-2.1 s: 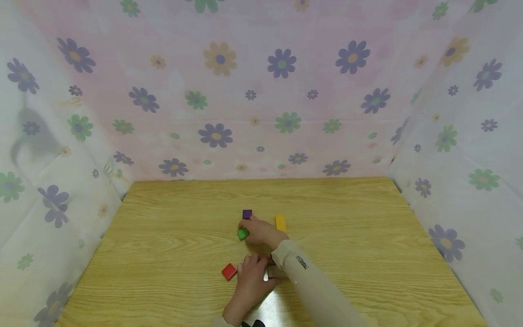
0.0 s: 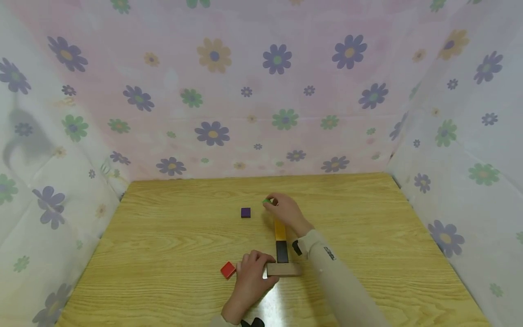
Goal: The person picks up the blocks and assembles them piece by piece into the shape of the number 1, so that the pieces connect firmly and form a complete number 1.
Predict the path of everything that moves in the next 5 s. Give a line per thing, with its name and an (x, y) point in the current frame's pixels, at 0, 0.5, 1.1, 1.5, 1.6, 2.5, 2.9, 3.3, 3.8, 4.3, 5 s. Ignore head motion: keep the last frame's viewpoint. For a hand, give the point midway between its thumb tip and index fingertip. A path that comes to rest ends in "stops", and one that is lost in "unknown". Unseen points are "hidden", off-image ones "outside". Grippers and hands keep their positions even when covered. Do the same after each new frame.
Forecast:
green square block: (267, 202) (280, 203) (281, 206) stops
right hand: (269, 203) (282, 201) (285, 205) (286, 204) (286, 203) (283, 205) (283, 205) (282, 205) (282, 205) (287, 202) (296, 205)

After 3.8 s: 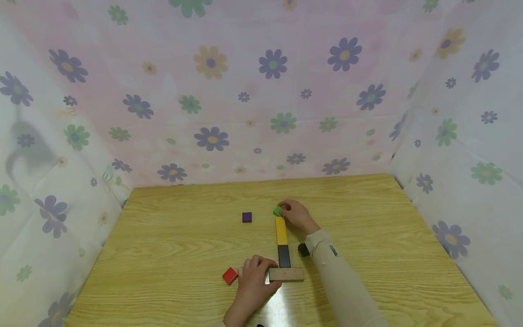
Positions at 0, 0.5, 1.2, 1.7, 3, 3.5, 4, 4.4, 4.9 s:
right hand: (283, 208) (287, 205) (296, 208) (304, 222) (306, 259) (299, 265) (296, 271) stops

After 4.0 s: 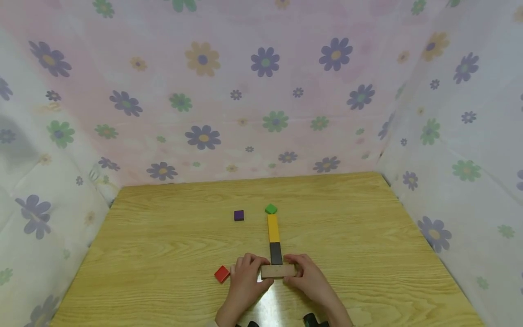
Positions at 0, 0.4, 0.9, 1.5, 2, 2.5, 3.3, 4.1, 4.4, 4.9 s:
right hand: (289, 269) (289, 270) (289, 271) (289, 273) (290, 273) (289, 273) (289, 268) (292, 223) (286, 209) (277, 206)

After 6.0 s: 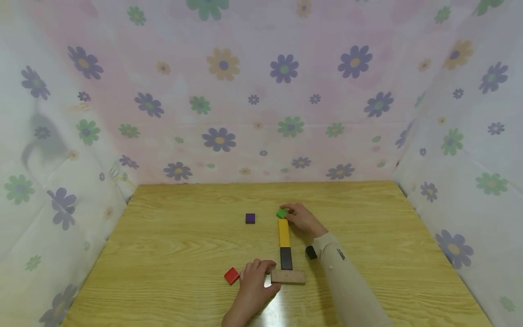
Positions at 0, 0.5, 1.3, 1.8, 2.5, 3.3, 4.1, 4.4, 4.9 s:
red square block: (232, 276) (232, 276) (231, 276) (231, 276) (244, 262) (264, 233) (270, 220) (273, 217) (273, 216)
left hand: (283, 277) (270, 278) (235, 275) (237, 280) (250, 264) (267, 237) (274, 222) (276, 219) (277, 218)

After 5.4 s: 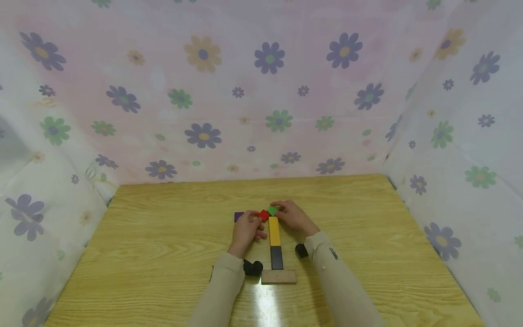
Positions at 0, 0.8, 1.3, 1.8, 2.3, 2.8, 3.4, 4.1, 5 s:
purple square block: (239, 216) (239, 216) (239, 216) (239, 216) hidden hidden (240, 216) (245, 219) (251, 221)
left hand: (265, 217) (264, 215) (265, 216) (263, 213) (258, 213) (247, 214) (242, 212) (248, 217) (253, 221)

